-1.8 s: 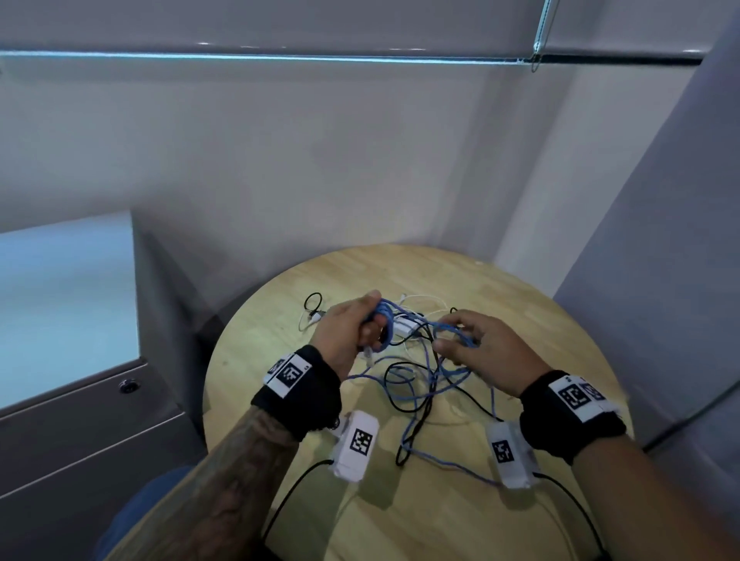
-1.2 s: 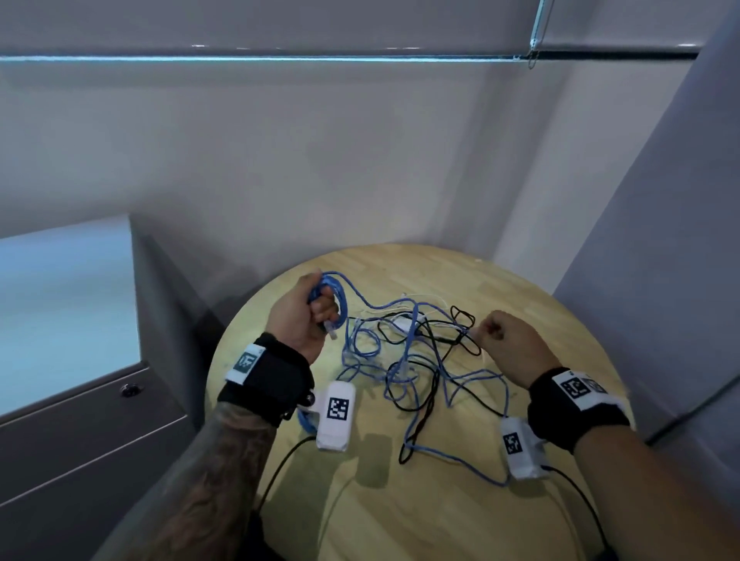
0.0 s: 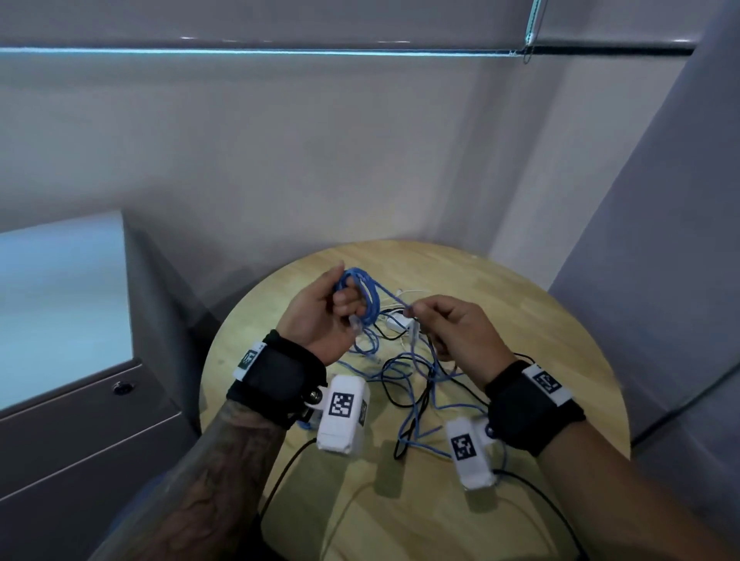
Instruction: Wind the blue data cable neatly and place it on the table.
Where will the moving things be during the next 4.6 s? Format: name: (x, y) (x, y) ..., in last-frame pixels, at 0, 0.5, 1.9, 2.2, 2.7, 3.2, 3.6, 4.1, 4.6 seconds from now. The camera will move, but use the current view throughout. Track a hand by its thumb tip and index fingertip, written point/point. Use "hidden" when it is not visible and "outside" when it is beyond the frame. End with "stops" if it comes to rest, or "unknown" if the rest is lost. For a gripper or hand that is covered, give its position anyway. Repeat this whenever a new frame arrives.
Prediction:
blue data cable: (363, 296) (335, 284) (408, 321) (415, 321) (413, 309) (406, 341) (413, 342) (411, 334) (403, 330)
left hand: (344, 264)/(352, 284) (332, 281)/(345, 288) (405, 317)/(412, 335) (419, 321)/(424, 338) (403, 309)/(406, 299) (399, 320)/(408, 330) (401, 321)/(414, 324) (402, 311)/(413, 311) (393, 308)/(404, 312)
right hand: (417, 306)/(407, 319) (391, 353)/(401, 366) (416, 339)/(410, 335) (423, 336)/(421, 335) (420, 316)/(425, 321) (479, 287)/(468, 289) (436, 313)/(430, 305) (420, 318)/(410, 308) (418, 313)/(406, 307)

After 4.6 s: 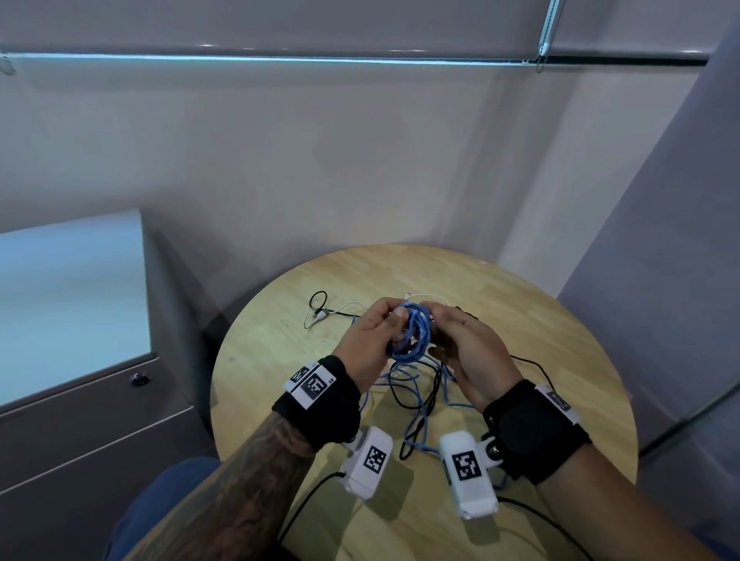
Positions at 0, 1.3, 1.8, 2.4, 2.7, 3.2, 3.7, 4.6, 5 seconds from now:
blue data cable: (413, 332) (421, 346) (408, 337) (434, 370) (433, 365) (418, 346) (416, 348) (407, 337) (392, 324)
left hand: (404, 310)/(414, 314) (429, 339)/(434, 327) (414, 320)/(417, 329) (425, 346)/(433, 365) (423, 356)/(436, 355) (407, 336)/(418, 332) (408, 336)/(420, 334) (402, 326)/(407, 311) (391, 317)/(401, 309)
right hand: (428, 315)/(416, 309) (441, 303)/(437, 312) (422, 313)/(433, 346) (488, 277)/(477, 279) (488, 281)/(479, 281) (427, 336)/(422, 328) (407, 337)/(408, 341) (415, 334)/(431, 332) (407, 326)/(405, 316)

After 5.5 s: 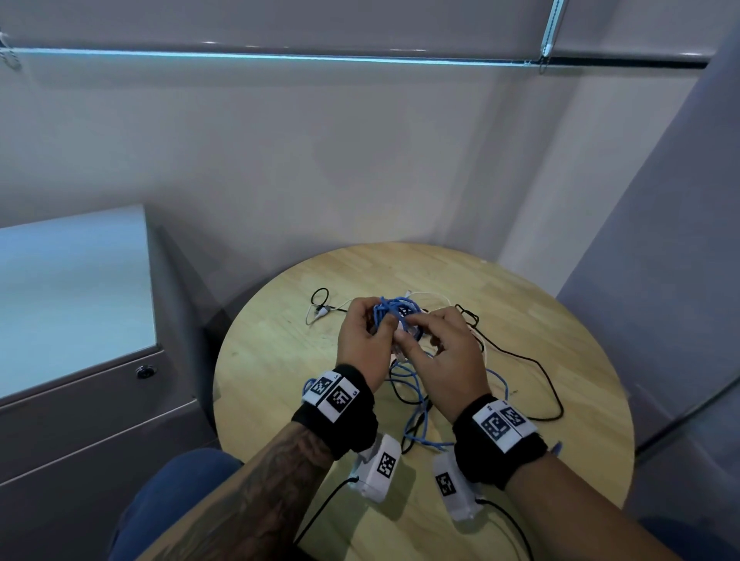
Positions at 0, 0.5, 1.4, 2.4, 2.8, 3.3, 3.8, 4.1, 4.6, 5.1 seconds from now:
blue data cable: (395, 315) (403, 315) (401, 315) (398, 323) (388, 321) (405, 333) (398, 327) (390, 317) (409, 329) (414, 331)
left hand: (388, 314)/(387, 306) (400, 319)/(395, 308) (397, 317)/(392, 311) (382, 317)/(387, 311) (372, 310)/(380, 312) (396, 327)/(407, 330) (393, 320)/(408, 320) (383, 307)/(395, 307) (398, 321)/(407, 312) (406, 327)/(418, 309)
right hand: (399, 332)/(402, 320) (409, 329)/(414, 333) (413, 326)/(418, 325) (429, 315)/(433, 325) (445, 310)/(442, 322) (483, 290)/(479, 299) (448, 311)/(451, 308) (432, 314)/(425, 316) (433, 326)/(416, 319) (419, 323)/(420, 316)

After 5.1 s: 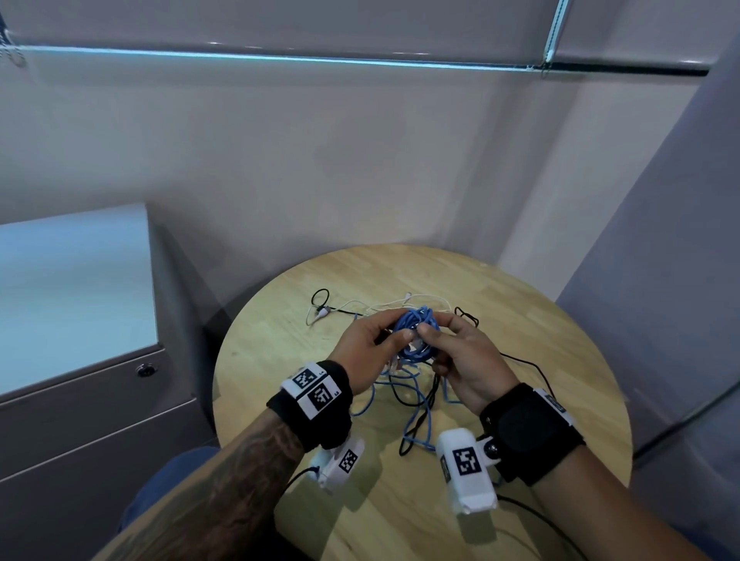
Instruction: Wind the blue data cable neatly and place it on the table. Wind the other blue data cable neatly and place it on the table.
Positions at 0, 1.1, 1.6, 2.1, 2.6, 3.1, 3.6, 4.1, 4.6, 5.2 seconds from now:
blue data cable: (416, 333) (394, 327) (329, 330) (300, 346) stops
blue data cable: (421, 414) (421, 414) (421, 414) (386, 380) (435, 351) (441, 292) (378, 339) (426, 327) (360, 320) (352, 300)
left hand: (407, 329)/(419, 311) (389, 314)/(397, 303) (326, 325)/(324, 320) (298, 326)/(285, 311) (398, 321)/(388, 339) (386, 326)/(397, 337) (368, 294)/(372, 288) (414, 328)/(430, 339) (347, 288)/(354, 282) (335, 273)/(344, 268)
right hand: (420, 326)/(420, 318) (421, 316)/(421, 321) (394, 355)/(391, 337) (385, 381)/(386, 387) (438, 313)/(440, 322) (505, 276)/(498, 280) (396, 377)/(393, 380) (440, 309)/(430, 307) (381, 375)/(392, 391) (383, 388)/(413, 399)

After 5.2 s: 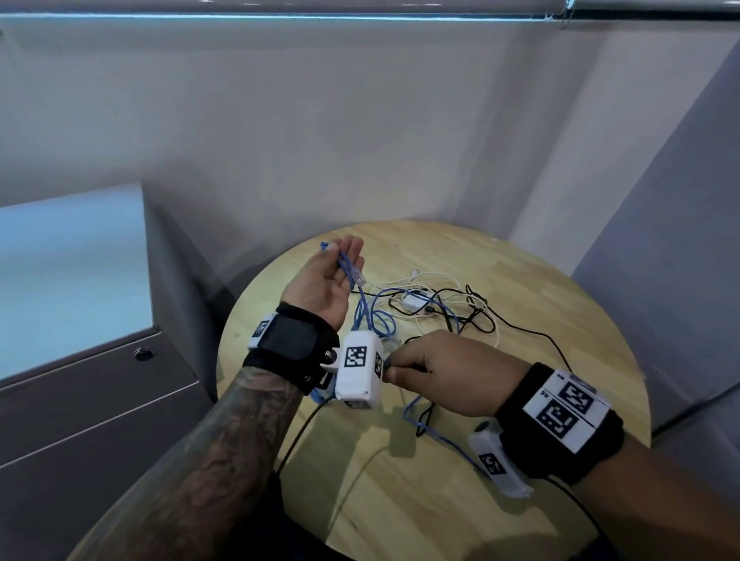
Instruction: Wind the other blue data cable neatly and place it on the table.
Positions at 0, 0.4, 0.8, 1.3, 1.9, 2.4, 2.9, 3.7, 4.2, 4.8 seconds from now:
blue data cable: (351, 278) (435, 305) (374, 292) (431, 294) (409, 284) (369, 252) (429, 285) (423, 296) (374, 261) (438, 304)
left hand: (335, 249)/(345, 244) (425, 296)/(444, 317) (366, 268)/(374, 259) (428, 294)/(446, 296) (402, 286)/(416, 290) (354, 230)/(365, 230) (426, 275)/(439, 291) (419, 277)/(433, 300) (358, 243)/(371, 241) (446, 314)/(427, 324)
right hand: (386, 370)/(419, 381) (468, 263)/(466, 274) (391, 342)/(402, 357) (450, 279)/(442, 286) (426, 279)/(419, 286) (405, 320)/(397, 324) (450, 248)/(445, 260) (448, 261)/(448, 273) (399, 326)/(395, 332) (461, 291)/(440, 289)

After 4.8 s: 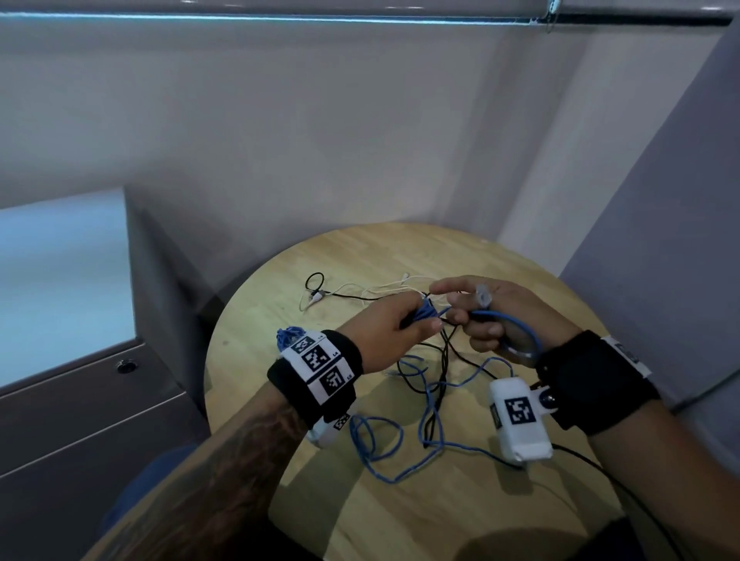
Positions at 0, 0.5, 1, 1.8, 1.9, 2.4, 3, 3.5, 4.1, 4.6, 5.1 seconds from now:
blue data cable: (428, 310) (402, 318) (399, 301) (408, 301) (396, 298) (372, 290) (402, 304) (429, 316) (428, 335) (403, 316) (410, 312)
left hand: (436, 320)/(417, 330) (406, 291)/(398, 316) (385, 262)/(393, 290) (397, 268)/(400, 294) (381, 260)/(381, 287) (354, 258)/(351, 279) (387, 271)/(402, 296) (430, 282)/(425, 310) (445, 315)/(422, 328) (397, 297)/(410, 304) (399, 290)/(414, 292)
right hand: (450, 297)/(430, 295) (500, 264)/(499, 246) (426, 288)/(406, 292) (410, 303)/(417, 316) (413, 309)/(419, 321) (440, 294)/(434, 282) (417, 291)/(425, 262) (443, 270)/(438, 294) (481, 246)/(470, 263) (510, 260)/(505, 257) (435, 299)/(432, 288)

